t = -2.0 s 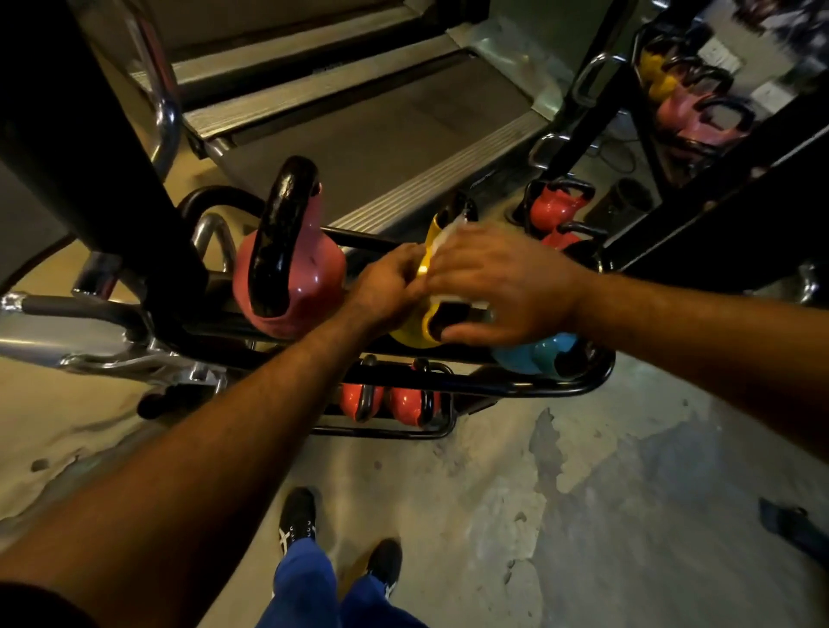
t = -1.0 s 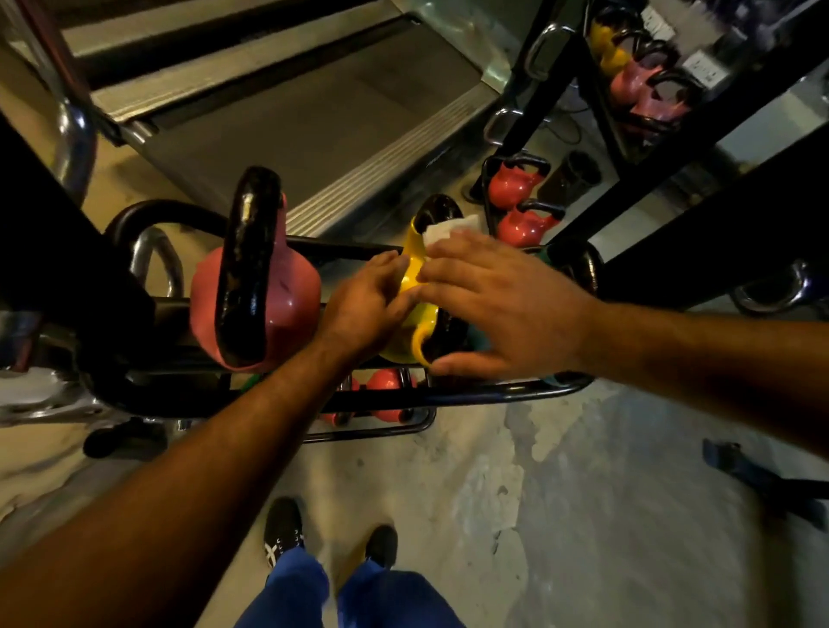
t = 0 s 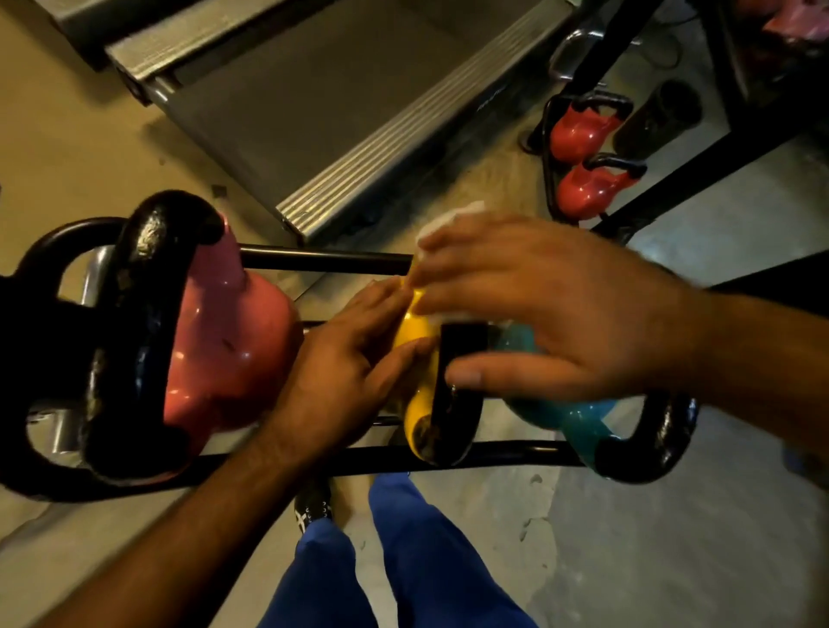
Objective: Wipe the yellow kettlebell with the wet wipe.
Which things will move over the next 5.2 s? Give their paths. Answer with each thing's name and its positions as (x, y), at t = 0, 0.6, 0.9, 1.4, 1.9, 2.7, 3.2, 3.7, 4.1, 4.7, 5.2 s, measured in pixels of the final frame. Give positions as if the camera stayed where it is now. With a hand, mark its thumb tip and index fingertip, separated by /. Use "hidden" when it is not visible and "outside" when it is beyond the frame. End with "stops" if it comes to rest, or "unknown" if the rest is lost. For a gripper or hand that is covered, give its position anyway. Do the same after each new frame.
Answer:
white wet wipe: (449, 223) (429, 240) (422, 199) (427, 206) (432, 212) (419, 301) (425, 340) (425, 360) (410, 378) (411, 435) (505, 443)
left hand: (424, 338)/(429, 281) (417, 330)/(412, 266) (421, 334)/(414, 272) (414, 323)/(408, 266) (420, 326)/(415, 264) (416, 335)/(430, 286) (408, 341)/(410, 294) (402, 346)/(418, 296) (411, 344)/(412, 294) (401, 336)/(401, 305) (400, 336)/(408, 303)
right hand: (440, 356)/(409, 311) (421, 239)/(412, 243) (444, 289)/(419, 258) (426, 245)/(416, 239) (444, 268)/(424, 210) (426, 446)/(392, 358) (432, 496)/(390, 395) (439, 459)/(398, 390) (430, 453)/(383, 431) (427, 512)/(413, 504) (522, 436)/(502, 413)

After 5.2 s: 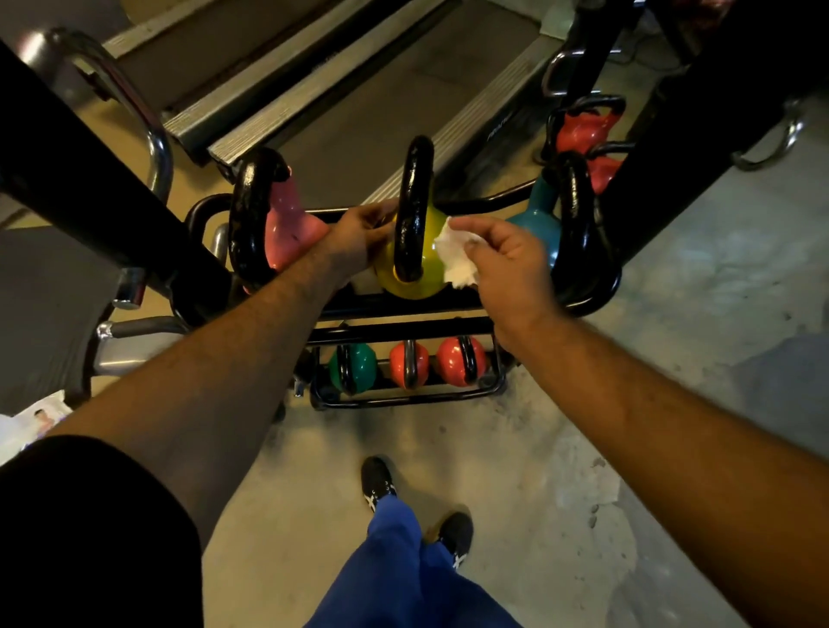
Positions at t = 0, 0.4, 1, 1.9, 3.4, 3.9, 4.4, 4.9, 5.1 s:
white wet wipe: (457, 254) (435, 238) (425, 204) (423, 164) (423, 175) (413, 165) (425, 188) (415, 212) (415, 192)
left hand: (400, 231)/(405, 216) (406, 230)/(406, 207) (406, 230)/(413, 210) (407, 221)/(410, 206) (409, 216)/(407, 200) (410, 220)/(412, 204) (400, 230)/(405, 218) (415, 239)/(409, 220) (410, 234)/(409, 219)
right hand: (469, 249)/(449, 229) (445, 202)/(402, 216) (510, 109)/(403, 180) (457, 73)/(419, 128) (432, 165)/(425, 158) (448, 133)/(410, 153) (453, 112)/(424, 166) (438, 151)/(411, 185) (433, 136)/(412, 168)

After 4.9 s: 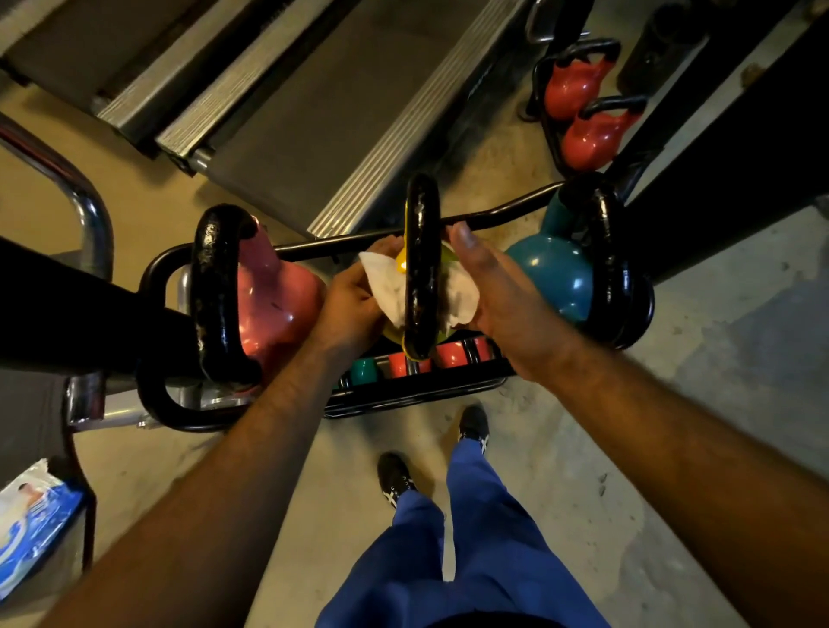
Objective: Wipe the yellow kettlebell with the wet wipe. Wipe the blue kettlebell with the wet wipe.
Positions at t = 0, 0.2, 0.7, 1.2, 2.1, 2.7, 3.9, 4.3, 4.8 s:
white wet wipe: (422, 290) (422, 271) (426, 297) (434, 271) (482, 296) (600, 414) (689, 286) (648, 211) (596, 192)
left hand: (418, 292)/(406, 259) (411, 284)/(407, 261) (416, 287)/(409, 255) (410, 280)/(409, 263) (399, 279)/(397, 261) (529, 394)/(517, 389) (560, 292)/(573, 269) (578, 272)/(573, 251) (592, 288)/(602, 244)
right hand: (449, 225)/(411, 245) (443, 216)/(412, 228) (442, 316)/(454, 241) (455, 273)/(470, 221) (506, 285)/(491, 272) (640, 424)/(625, 379) (719, 291)/(707, 249) (677, 236)/(656, 191) (603, 213)/(583, 175)

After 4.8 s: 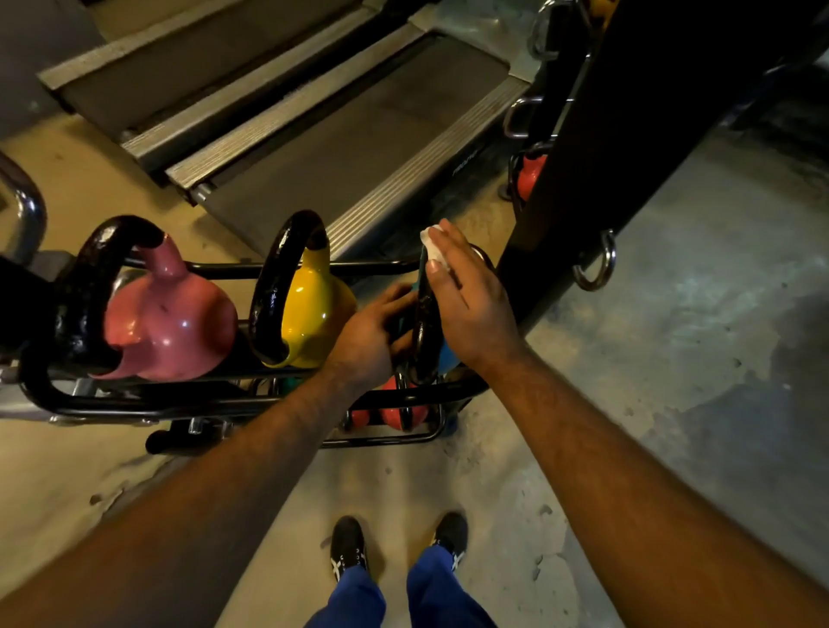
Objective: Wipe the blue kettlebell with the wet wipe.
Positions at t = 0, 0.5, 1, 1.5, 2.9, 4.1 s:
white wet wipe: (434, 245) (415, 258) (417, 254) (421, 257) (425, 263) (424, 322)
left hand: (434, 328)/(442, 290) (422, 318)/(430, 290) (431, 338)/(423, 284) (434, 326)/(420, 280) (428, 318)/(420, 278) (424, 333)/(421, 291)
right hand: (433, 262)/(430, 231) (400, 278)/(406, 245) (402, 270)/(408, 246) (409, 261)/(414, 246) (417, 304)/(424, 250) (423, 378)/(406, 332)

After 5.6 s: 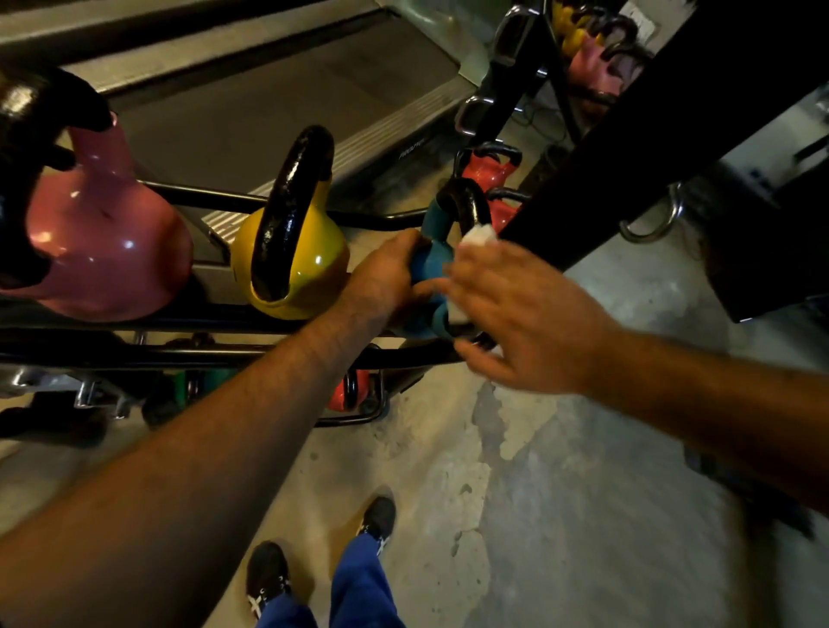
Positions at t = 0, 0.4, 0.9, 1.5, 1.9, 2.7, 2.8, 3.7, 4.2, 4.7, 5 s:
white wet wipe: (471, 256) (473, 198) (462, 166) (442, 188) (476, 206) (471, 277) (477, 275) (459, 302) (472, 342) (508, 322) (502, 309)
left hand: (450, 275)/(442, 255) (454, 285)/(428, 247) (440, 288)/(430, 249) (446, 279)/(430, 239) (451, 281)/(429, 241) (455, 279)/(429, 250) (454, 286)/(431, 254) (458, 285)/(434, 246) stops
right hand: (456, 342)/(451, 284) (441, 297)/(441, 225) (399, 258)/(436, 215) (417, 231)/(435, 176) (440, 276)/(441, 211) (447, 386)/(432, 312) (459, 369)/(448, 295) (467, 364)/(428, 334) (476, 385)/(452, 370) (515, 312)/(513, 290) (525, 275)/(477, 271)

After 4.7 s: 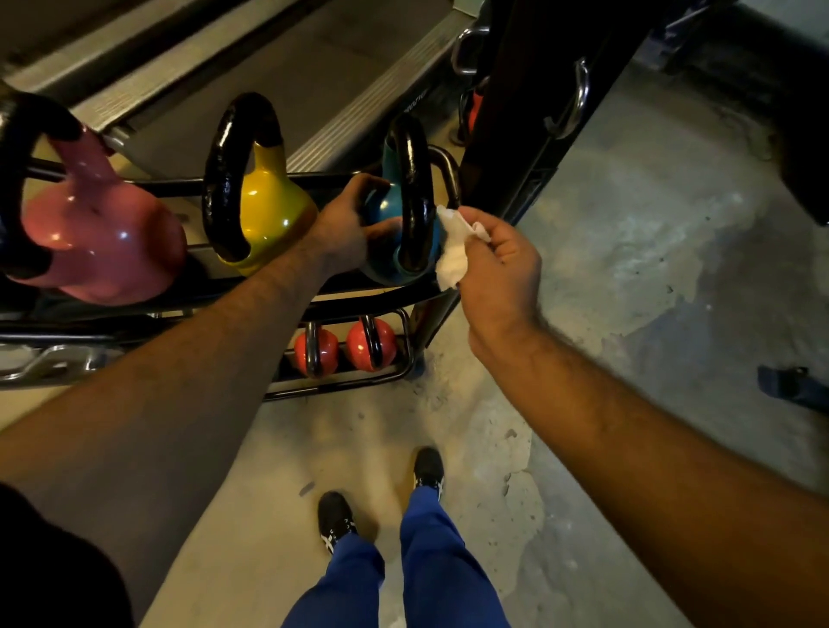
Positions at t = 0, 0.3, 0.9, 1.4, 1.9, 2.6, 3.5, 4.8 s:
white wet wipe: (455, 246) (443, 234) (423, 200) (395, 153) (420, 196) (429, 192) (433, 210) (407, 129)
right hand: (461, 236)/(452, 213) (457, 195)/(412, 201) (462, 120)/(386, 169) (400, 67)/(375, 121) (442, 132)/(397, 153) (459, 122)/(413, 144) (435, 194)/(428, 170) (416, 22)/(414, 99)

